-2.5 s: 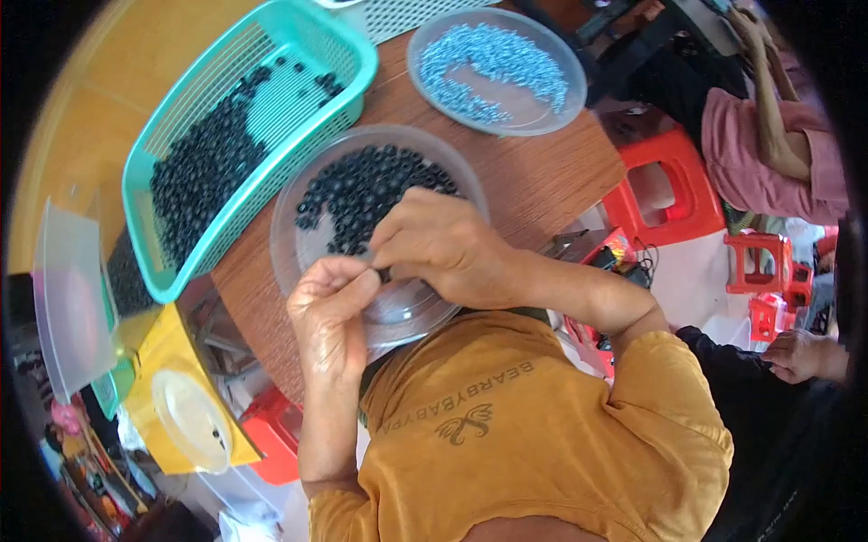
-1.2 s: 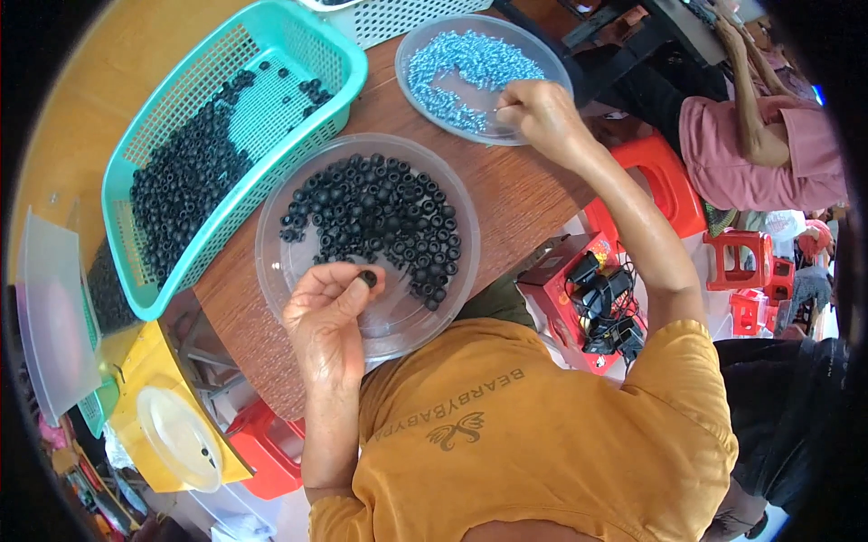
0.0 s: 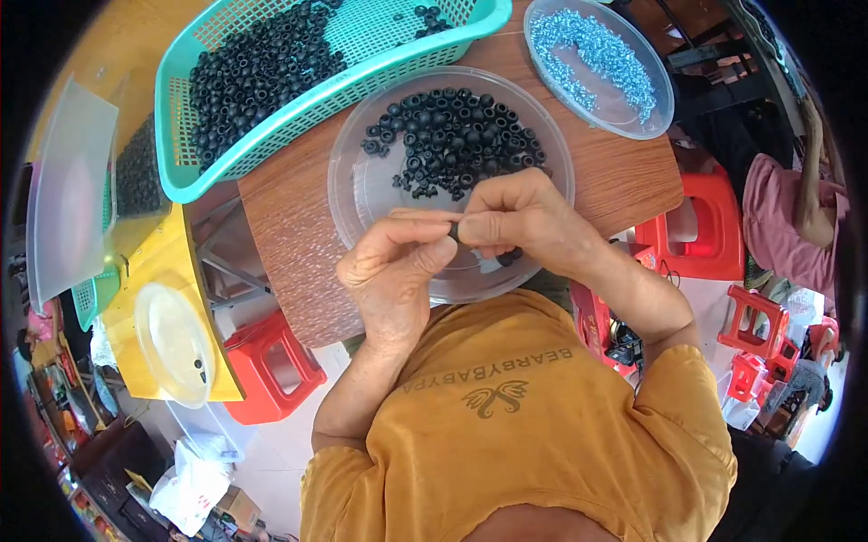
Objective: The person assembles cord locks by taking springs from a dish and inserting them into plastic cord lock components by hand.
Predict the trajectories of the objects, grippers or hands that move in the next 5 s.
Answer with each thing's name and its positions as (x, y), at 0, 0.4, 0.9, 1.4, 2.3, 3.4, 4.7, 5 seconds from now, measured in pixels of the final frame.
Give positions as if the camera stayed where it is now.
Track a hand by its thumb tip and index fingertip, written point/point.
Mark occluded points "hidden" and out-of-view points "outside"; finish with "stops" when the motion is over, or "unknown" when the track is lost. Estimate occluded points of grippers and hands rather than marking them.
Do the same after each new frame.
black plastic cord lock: (454, 230) (425, 223) (372, 233) (357, 228) (411, 211) (441, 211) (462, 205) (471, 177)
left hand: (450, 248)/(440, 237) (426, 244)/(408, 231) (364, 246)/(350, 237) (348, 241)/(337, 230) (400, 220)/(382, 204) (431, 223)/(414, 209) (447, 216)/(442, 200) (421, 214)/(406, 170)
right hand: (460, 233)/(473, 244) (436, 209)/(441, 256) (403, 152)/(401, 146) (392, 153)/(383, 151) (433, 218)/(421, 199) (457, 219)/(448, 203) (466, 216)/(435, 188) (483, 184)/(453, 162)

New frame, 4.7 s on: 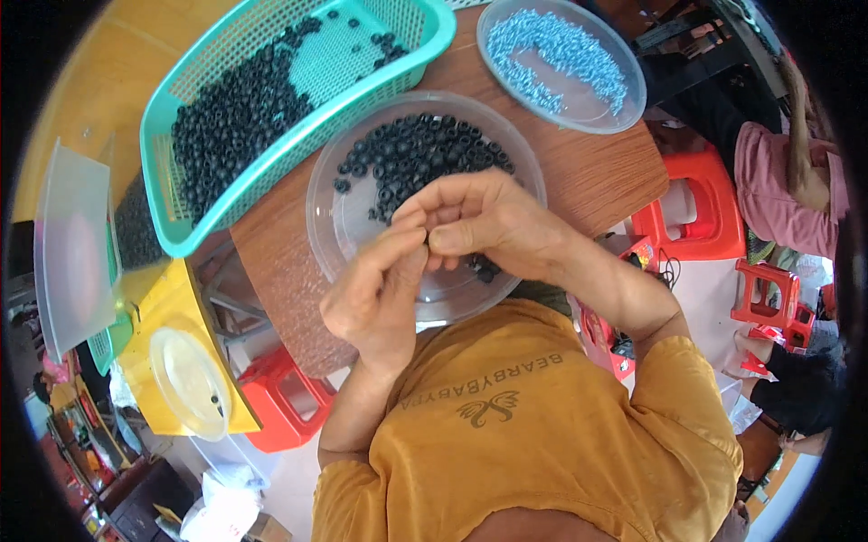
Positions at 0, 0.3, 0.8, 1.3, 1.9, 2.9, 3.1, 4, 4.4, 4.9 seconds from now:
black plastic cord lock: (427, 237) (432, 208) hidden hidden hidden hidden hidden hidden hidden hidden
black plastic cord lock: hidden hidden hidden hidden (389, 214) (394, 229) (396, 230) (430, 223) (423, 236) (391, 215)
small blue metal spring: hidden hidden hidden hidden hidden hidden hidden (484, 190) (433, 235) hidden
left hand: (415, 249)/(407, 235) (391, 249)/(370, 211) (351, 200)/(348, 199) (352, 200)/(351, 193) (384, 224)/(371, 205) (387, 237)/(376, 221) (390, 235)/(383, 219) (422, 230)/(418, 213) (421, 245)/(408, 225) (391, 226)/(381, 207)
right hand: (430, 248)/(401, 223) (443, 214)/(414, 196) outside outside (415, 219)/(404, 203) (467, 229)/(465, 221) (574, 109)/(578, 100) (500, 196)/(497, 191) (445, 246)/(444, 239) (403, 216)/(423, 215)

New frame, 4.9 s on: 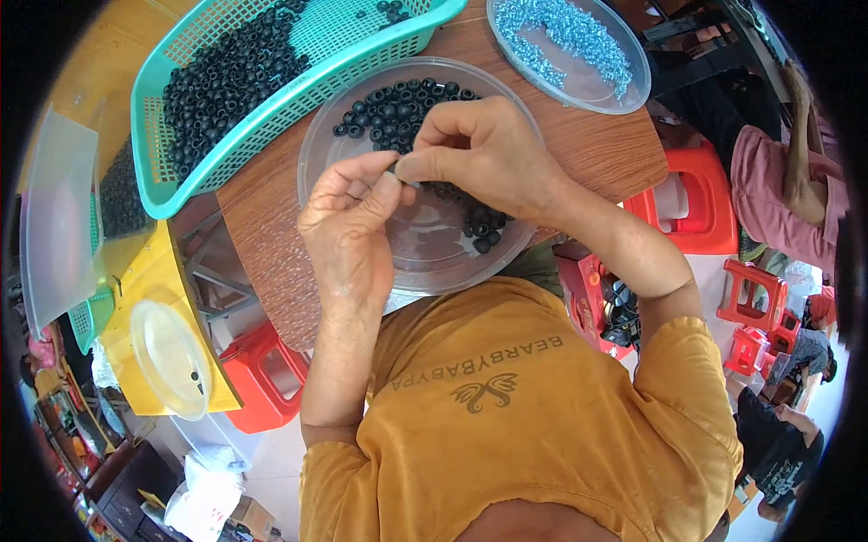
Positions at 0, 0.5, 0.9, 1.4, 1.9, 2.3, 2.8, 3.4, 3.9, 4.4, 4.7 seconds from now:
black plastic cord lock: (395, 171) (358, 196) (368, 197) (395, 191) (401, 189) (405, 187) (412, 193) (413, 197) (422, 199) (418, 196) hidden
left hand: (394, 182)/(384, 162) (346, 205)/(340, 187) (354, 205)/(350, 189) (385, 203)/(378, 185) (389, 200)/(382, 183) (394, 198)/(382, 182) (402, 206)/(388, 185) (409, 210)/(395, 193) (423, 211)/(409, 201) (406, 197)/(363, 161) (415, 207)/(386, 170)
right hand: (408, 172)/(428, 173) (437, 192)/(435, 186) (430, 200)/(431, 202) (409, 196)/(418, 177) (422, 200)/(412, 182) (427, 192)/(417, 179) (430, 205)/(422, 192) (428, 204)/(414, 168) (428, 211)/(414, 187) (423, 210)/(399, 188) (436, 208)/(418, 192)

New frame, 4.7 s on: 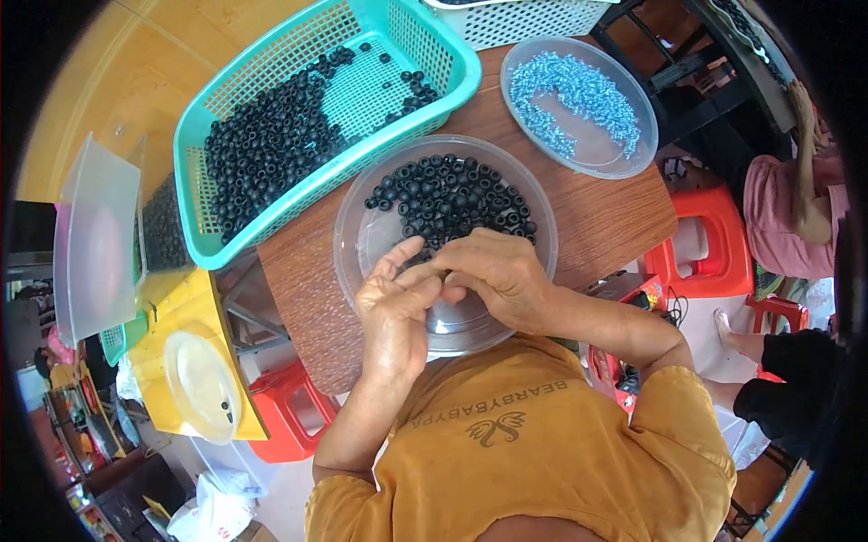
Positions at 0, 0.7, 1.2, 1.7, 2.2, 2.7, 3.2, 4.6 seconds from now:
black plastic cord lock: hidden hidden hidden hidden hidden (428, 260) (449, 272) (454, 291)
left hand: (435, 281)/(411, 244) (385, 199)/(395, 173) (390, 209)/(402, 189) (390, 232)/(405, 210) (387, 236)/(387, 219) (415, 260)/(419, 243) (435, 275)/(431, 266) (445, 296)/(440, 277)
right hand: (453, 283)/(437, 271) (533, 48)/(524, 42) outside (567, 45)/(564, 42) (589, 161)/(581, 151) (463, 275)/(458, 259) (460, 270)/(458, 261) (575, 133)/(575, 134)

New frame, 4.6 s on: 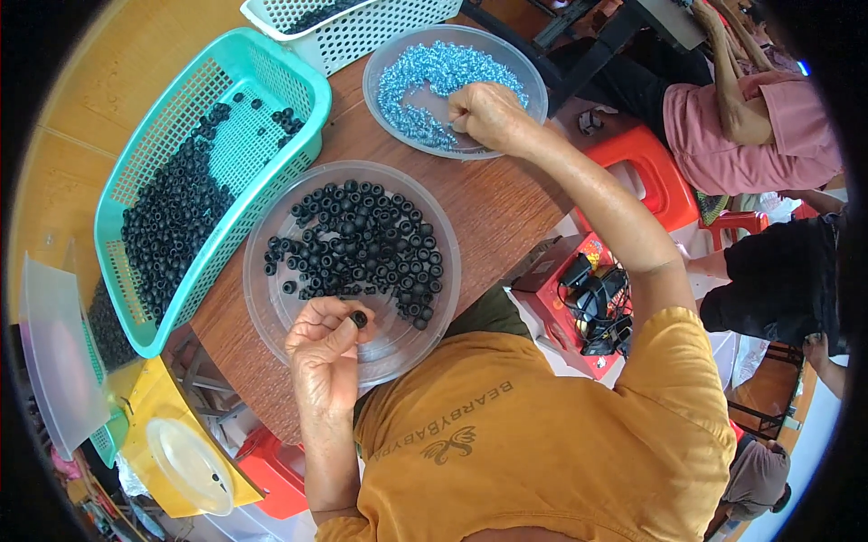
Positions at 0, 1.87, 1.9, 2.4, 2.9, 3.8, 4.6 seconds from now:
small blue metal spring: hidden hidden hidden (461, 113) (425, 171) (354, 312) (348, 310)
left hand: (349, 327)/(342, 310) (352, 321)/(340, 313) (352, 322)/(340, 312) (338, 321)/(334, 307) (327, 312)/(337, 302) (352, 322)/(345, 308) (344, 323)/(339, 308)
right hand: (457, 119)/(458, 120) (481, 108)/(466, 105) (481, 108)/(467, 106) (471, 114)/(473, 115) (429, 172)/(431, 177) (359, 313)/(367, 315) (359, 312)/(363, 311)

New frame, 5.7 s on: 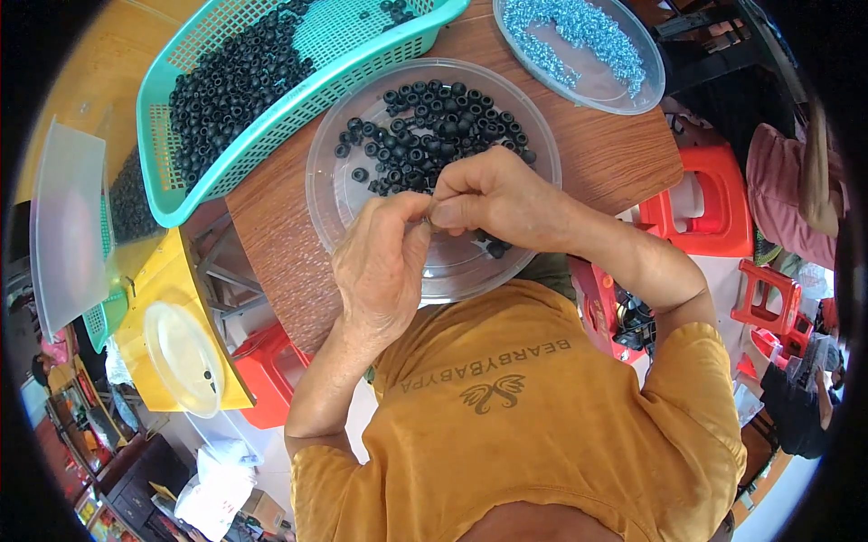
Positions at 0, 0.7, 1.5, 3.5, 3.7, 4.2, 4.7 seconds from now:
black plastic cord lock: hidden hidden hidden (434, 215) (435, 212) (381, 217) (396, 223)
small blue metal spring: (429, 220) (432, 215) (426, 222) hidden hidden (382, 216) (398, 223)
left hand: (420, 232)/(421, 205) (411, 229)/(409, 205) (414, 228)/(407, 201) (432, 228)/(416, 209) (433, 225)/(416, 206) (373, 228)/(358, 206) (390, 235)/(372, 214)
right hand: (437, 221)/(444, 226) (443, 225)/(448, 212) (437, 233)/(445, 223) (448, 218)/(453, 216) (448, 213)/(455, 213) (504, 200)/(503, 189) (483, 246)/(482, 241)

